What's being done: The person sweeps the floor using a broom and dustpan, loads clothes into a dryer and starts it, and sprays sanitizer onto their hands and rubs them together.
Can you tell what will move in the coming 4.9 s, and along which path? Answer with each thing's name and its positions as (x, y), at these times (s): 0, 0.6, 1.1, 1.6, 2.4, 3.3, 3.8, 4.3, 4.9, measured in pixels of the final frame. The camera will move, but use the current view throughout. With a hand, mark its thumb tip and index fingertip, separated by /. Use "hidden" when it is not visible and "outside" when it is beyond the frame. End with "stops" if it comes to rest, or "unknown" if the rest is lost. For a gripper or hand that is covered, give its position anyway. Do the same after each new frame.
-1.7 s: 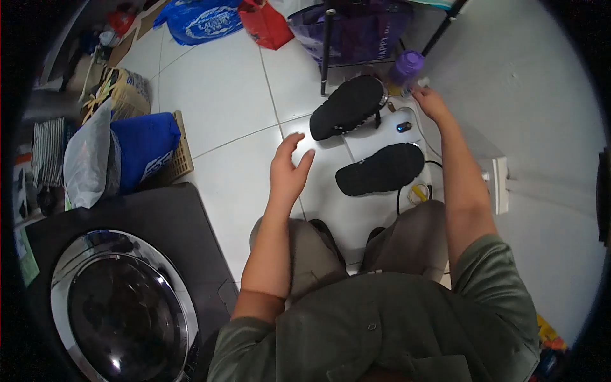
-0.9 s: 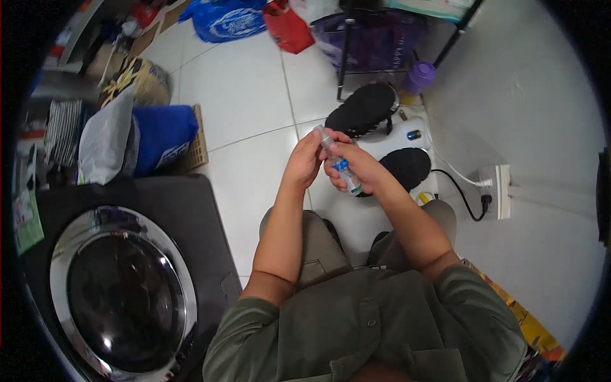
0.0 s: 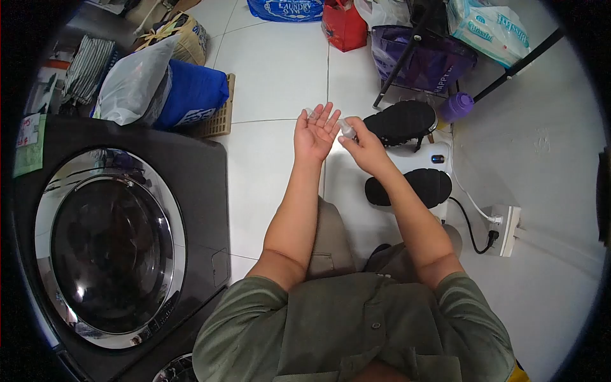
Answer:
small clear sanitizer spray bottle: (349, 133) hidden hidden hidden hidden (422, 244) (454, 216) (452, 213) hidden
left hand: (305, 111)/(321, 107) (308, 112)/(325, 110) (307, 110)/(324, 108) (313, 109)/(329, 107) (317, 106)/(333, 104) (387, 108)/(397, 110) (377, 114)/(380, 113) (364, 127)/(363, 127) unknown
right hand: (341, 135)/(345, 134) (325, 138)/(332, 143) (326, 148)/(333, 152) (336, 136)/(337, 138) (342, 133)/(344, 137) (431, 225)/(424, 229) (456, 211)/(455, 219) (429, 226)/(433, 234) outside/(188, 353)

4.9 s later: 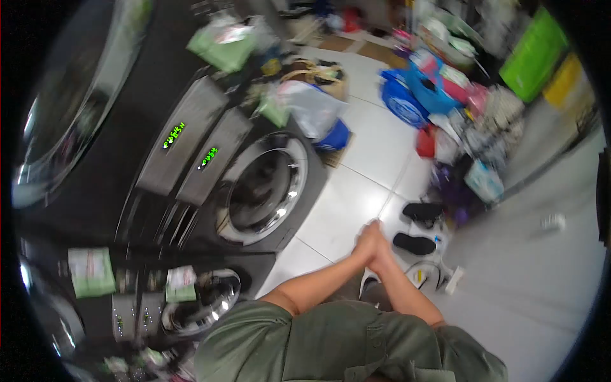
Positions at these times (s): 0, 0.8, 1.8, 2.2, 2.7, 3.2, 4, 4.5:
left hand: (398, 243)/(390, 229) (269, 362)/(263, 355) (218, 366)/(218, 359) outside outside/(234, 374) outside (271, 381)/(271, 380) (274, 320)/(271, 313)
right hand: (378, 224)/(362, 227) (260, 356)/(246, 351) outside (232, 354)/(227, 345) outside (234, 372)/(231, 360) (356, 328)/(365, 328) (408, 327)/(410, 328)

